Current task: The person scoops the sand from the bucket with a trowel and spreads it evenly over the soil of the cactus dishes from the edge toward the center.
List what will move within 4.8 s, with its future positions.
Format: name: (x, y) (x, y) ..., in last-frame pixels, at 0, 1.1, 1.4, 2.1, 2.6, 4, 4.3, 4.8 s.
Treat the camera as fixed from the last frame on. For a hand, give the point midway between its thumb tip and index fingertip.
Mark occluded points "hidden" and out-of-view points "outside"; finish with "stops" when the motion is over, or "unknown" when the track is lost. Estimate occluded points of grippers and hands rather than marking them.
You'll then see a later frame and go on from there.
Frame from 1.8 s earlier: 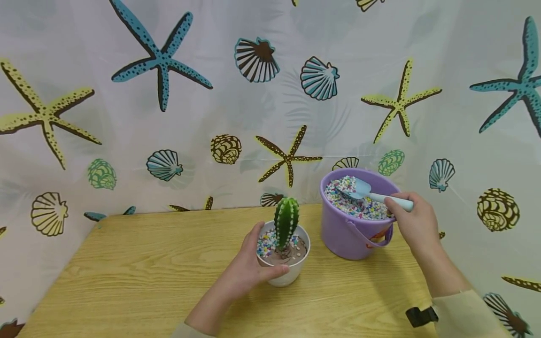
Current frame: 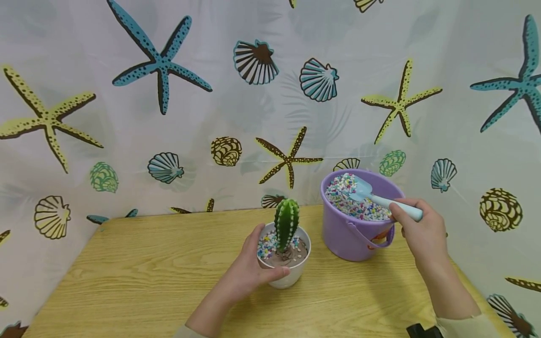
light blue plastic trowel: (374, 197) (368, 205) (361, 208) (343, 219) (337, 224) (322, 233) stops
cactus in a white pot: (284, 248) (280, 245) (279, 244) (273, 242) hidden (272, 242) stops
right hand: (366, 200) (362, 206) (358, 210) (341, 219) (336, 224) (320, 230) stops

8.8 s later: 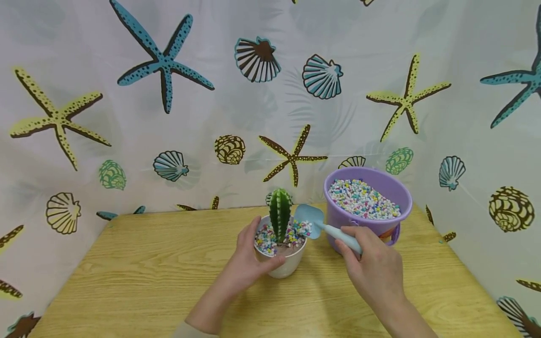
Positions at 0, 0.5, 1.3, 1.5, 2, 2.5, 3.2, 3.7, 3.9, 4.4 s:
light blue plastic trowel: (325, 227) (325, 227) (321, 227) (320, 225) (320, 224) (323, 221) (332, 217) (352, 201) (364, 195) (383, 192)
right hand: (319, 231) (318, 231) (314, 232) (313, 232) (312, 231) (314, 228) (325, 223) (345, 209) (357, 201) (375, 194)

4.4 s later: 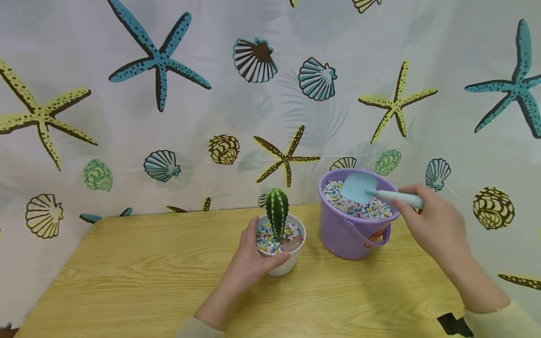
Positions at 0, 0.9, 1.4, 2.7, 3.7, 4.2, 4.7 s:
light blue plastic trowel: (377, 192) (393, 203) (393, 206) (368, 199) (362, 198) (362, 196) (368, 197)
right hand: (369, 194) (382, 197) (380, 199) (355, 196) (349, 194) (351, 194) (358, 196)

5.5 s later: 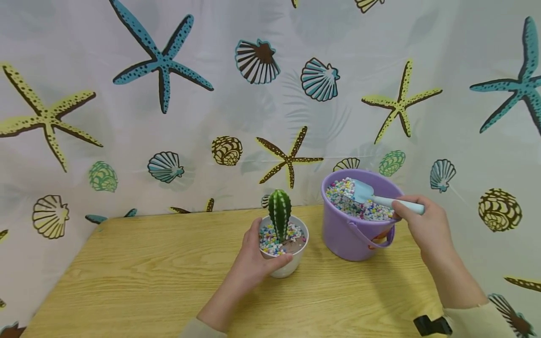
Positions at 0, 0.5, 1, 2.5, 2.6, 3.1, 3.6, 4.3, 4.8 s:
light blue plastic trowel: (375, 198) (380, 200) (380, 203) (362, 209) (360, 210) (355, 216) (348, 218) (339, 226) (333, 231)
right hand: (367, 199) (372, 202) (373, 205) (358, 210) (357, 211) (353, 214) (347, 216) (337, 222) (332, 226)

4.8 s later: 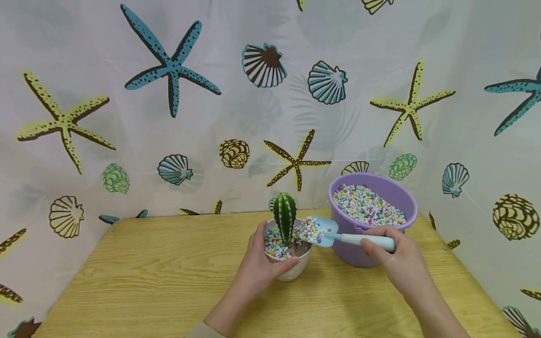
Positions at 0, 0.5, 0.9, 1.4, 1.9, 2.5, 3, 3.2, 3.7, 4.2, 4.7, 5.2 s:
light blue plastic trowel: (340, 237) (336, 239) (334, 239) (332, 238) (331, 238) stops
right hand: (338, 231) (334, 232) (331, 232) (329, 232) (327, 234) (326, 232) (325, 233) (324, 233) (323, 234) stops

